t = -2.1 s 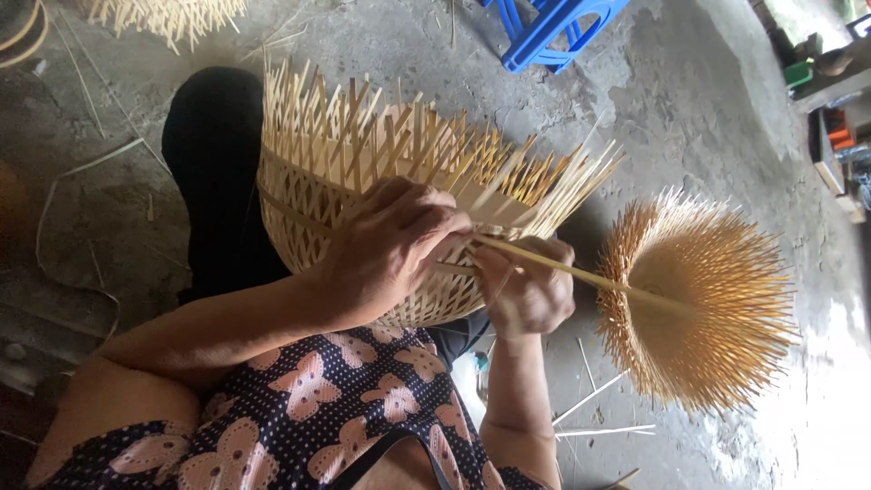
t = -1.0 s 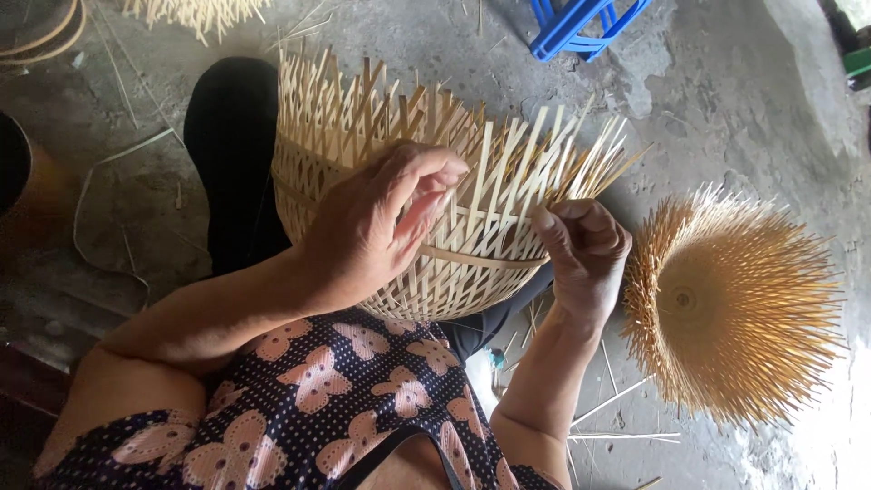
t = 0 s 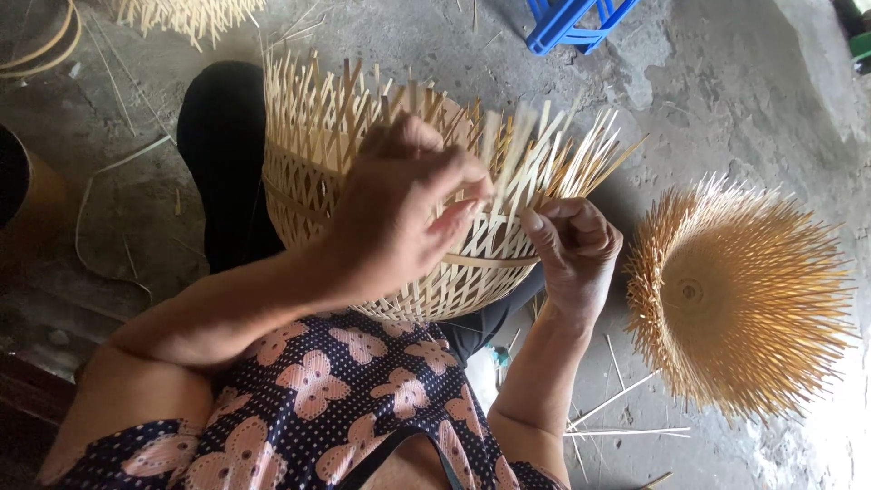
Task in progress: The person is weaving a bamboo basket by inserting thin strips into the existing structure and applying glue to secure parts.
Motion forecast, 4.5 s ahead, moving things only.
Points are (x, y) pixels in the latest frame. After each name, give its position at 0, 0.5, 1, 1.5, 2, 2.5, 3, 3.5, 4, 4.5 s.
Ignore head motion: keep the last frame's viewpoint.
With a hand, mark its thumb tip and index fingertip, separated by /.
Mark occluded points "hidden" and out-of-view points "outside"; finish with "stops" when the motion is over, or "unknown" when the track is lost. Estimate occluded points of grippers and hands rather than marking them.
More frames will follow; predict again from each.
long thin bamboo weaving strip: (517, 219) (519, 222) (518, 223) (519, 216) (535, 208) (588, 241) (588, 241) (574, 280) (578, 298) (570, 301)
left hand: (488, 204)/(478, 195) (502, 212)/(505, 175) (502, 190)/(507, 174) (520, 192)/(546, 160) (498, 225)/(513, 197) (267, 132)/(226, 81) (254, 122)/(254, 95) (455, 258)/(457, 227) (459, 254)/(452, 234) (460, 250)/(455, 232)
right hand: (527, 217)/(540, 216) (524, 220)/(535, 217) (520, 221)/(532, 218) (519, 217)/(533, 213) (531, 199)/(545, 200) (594, 248)/(586, 230) (572, 262)/(594, 231) (498, 218)/(531, 185) (494, 221)/(514, 205) (472, 231)/(490, 205)

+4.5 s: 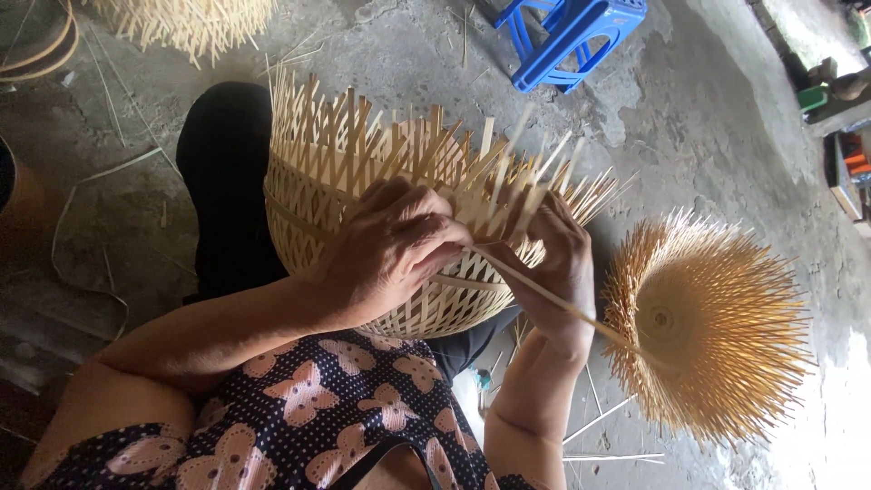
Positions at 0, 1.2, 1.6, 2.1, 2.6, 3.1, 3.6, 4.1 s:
long thin bamboo weaving strip: (565, 305) (541, 230) (526, 242) (515, 233) (512, 234) (512, 236) (518, 238) (524, 238)
left hand: (460, 257)/(457, 239) (449, 242)/(453, 221) (464, 225)/(449, 217) (449, 199)/(439, 185) (469, 213)/(448, 211) (481, 217)/(472, 208) (492, 217)/(487, 205) (508, 222)/(501, 200)
right hand: (472, 239)/(489, 214) (568, 229)/(566, 229) (522, 243)/(531, 238) (516, 232)/(529, 236) (515, 237)/(528, 239) (515, 235)/(528, 239) (512, 236)/(524, 236) (510, 236)/(521, 236)

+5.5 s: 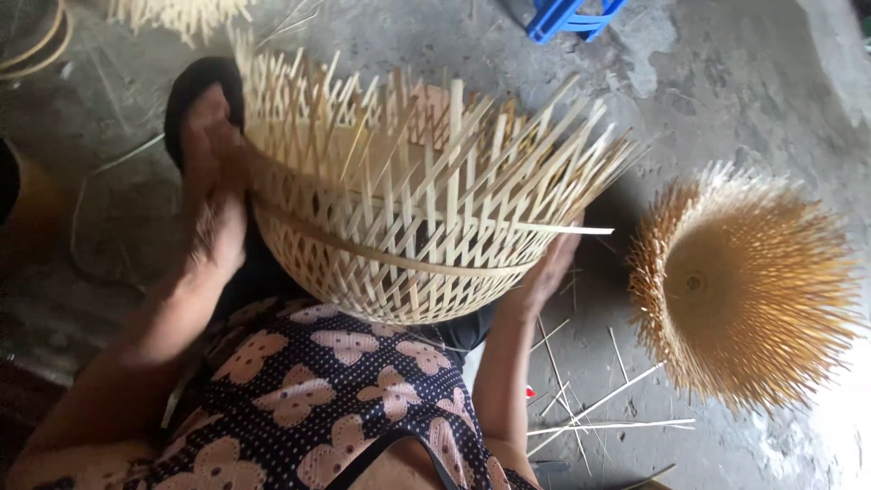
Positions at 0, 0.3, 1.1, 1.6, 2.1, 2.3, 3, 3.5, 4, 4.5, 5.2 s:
long thin bamboo weaving strip: (544, 227) (544, 227) (517, 284) (518, 264) (519, 245) (494, 235) (487, 232) (492, 231) (492, 229) (497, 231) (546, 239)
left hand: (234, 161)/(210, 92) (246, 144)/(243, 109) (449, 252)/(444, 229) (451, 250)/(441, 239) (442, 229)/(442, 215) (438, 227)/(437, 201) (465, 183)/(430, 75) (468, 201)/(460, 164) (469, 213)/(468, 193) (489, 220)/(476, 185) (488, 243)/(494, 230)
right hand: (571, 243)/(574, 206) (581, 258)/(588, 217) (478, 228)/(503, 200) (463, 225)/(473, 205) (507, 227)/(533, 212) (512, 222)/(532, 228) (506, 230)/(530, 240) (506, 229)/(530, 240) (499, 227)/(524, 238) (499, 226)/(522, 236) (572, 246)/(566, 226)

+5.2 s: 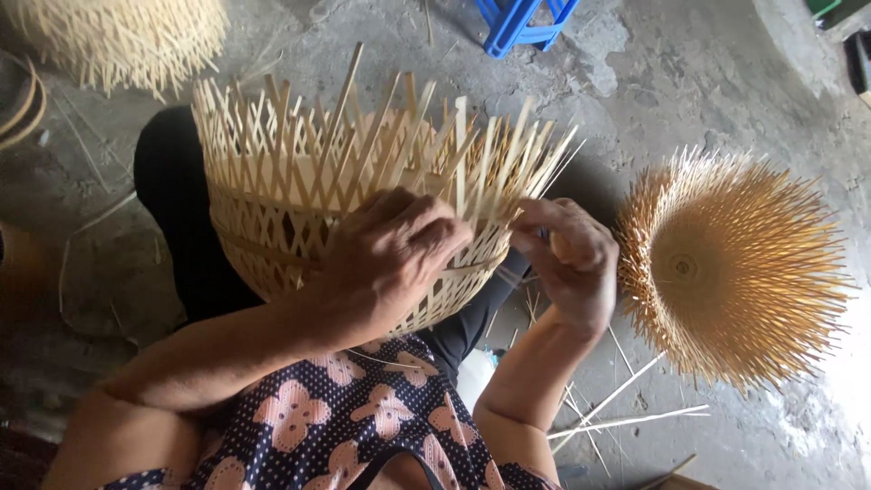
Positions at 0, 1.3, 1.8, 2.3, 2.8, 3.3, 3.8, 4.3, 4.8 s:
open-lattice bamboo basket: (370, 211) (370, 209) (373, 210) (381, 216) (365, 232) (360, 229) (361, 225) (357, 223) (354, 220)
long thin bamboo weaving strip: (501, 226) (538, 220) (495, 225) (484, 229) (442, 247) (450, 243) (449, 239) stops
left hand: (458, 240)/(461, 227) (447, 230)/(452, 215) (450, 240)/(460, 217) (284, 167)/(260, 127) (178, 164)/(163, 137) (392, 209)/(367, 128) (394, 216)/(388, 198) (421, 223)/(394, 203) (431, 229)/(416, 197)
right hand: (536, 234)/(527, 216) (551, 224)/(527, 219) (513, 220)/(512, 216) (502, 227)/(507, 231) (446, 245)/(465, 254) (454, 239)/(468, 243) (452, 235)/(470, 238) (452, 232)/(470, 236) (448, 228)/(467, 232)

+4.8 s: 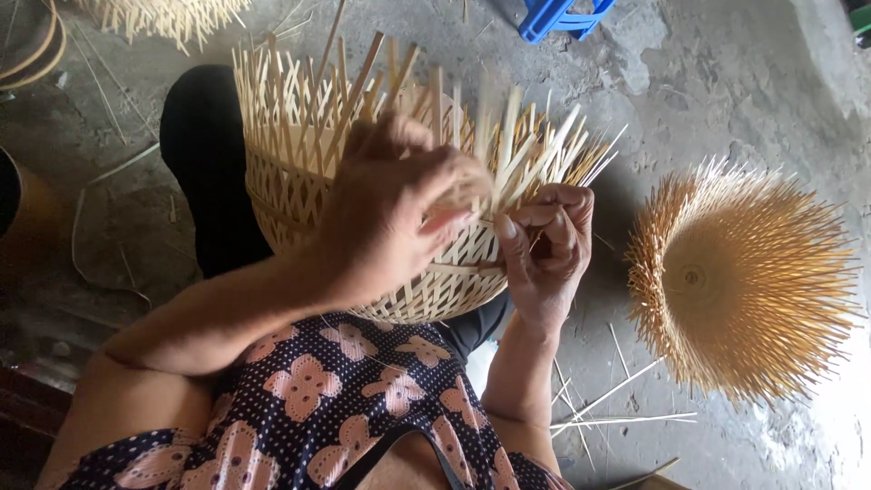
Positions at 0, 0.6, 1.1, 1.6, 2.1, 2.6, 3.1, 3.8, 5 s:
open-lattice bamboo basket: (403, 199) (406, 197) (410, 199) (426, 195) (421, 196) (420, 197) (419, 195) (418, 193) (409, 194)
long thin bamboo weaving strip: (490, 223) (490, 220) (516, 222) (505, 226) (499, 226) (501, 226) (502, 222) hidden hidden
left hand: (483, 216)/(482, 182) (458, 243)/(463, 226) (483, 234)/(489, 211) (474, 241)/(482, 219) (476, 249)/(481, 215) (477, 252)/(487, 214) (478, 248)/(489, 213) (477, 250)/(482, 213) (493, 239)/(480, 219)
right hand: (493, 217)/(510, 223) (496, 215)/(516, 220) (530, 240)/(557, 227) (532, 209)/(546, 193) (532, 214)/(540, 199) (518, 210)/(532, 198) (522, 200)/(541, 198) (509, 222)/(524, 206) (502, 203)/(506, 189)

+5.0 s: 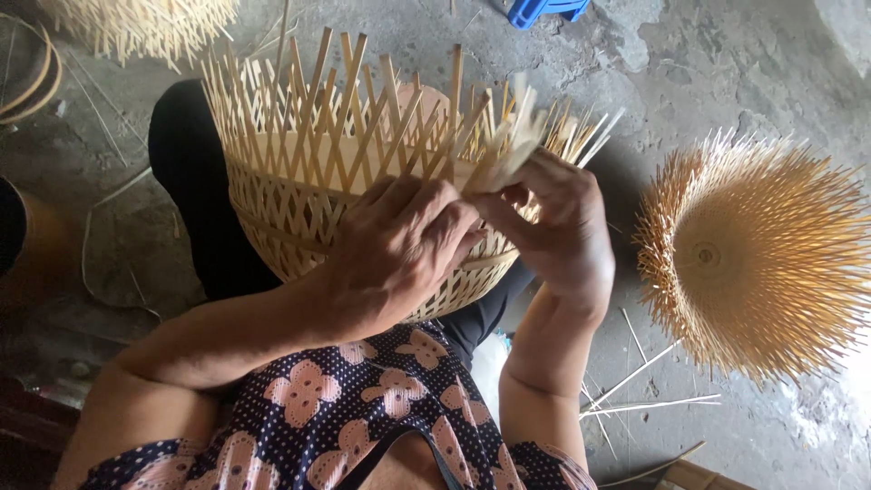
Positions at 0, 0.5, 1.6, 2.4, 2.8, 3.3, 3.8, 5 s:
left hand: (475, 232)/(459, 212) (465, 222)/(453, 213) (465, 216)/(459, 198) (477, 207)/(472, 176) (473, 214)/(467, 200) (451, 208)/(468, 182) (155, 93)/(203, 88) (428, 249)/(426, 220)
right hand: (482, 195)/(485, 181) (501, 242)/(508, 229) (482, 213)/(497, 198) (491, 209)/(502, 196) (483, 214)/(496, 204) (472, 221)/(483, 214) (545, 208)/(555, 170) (474, 217)/(481, 216)

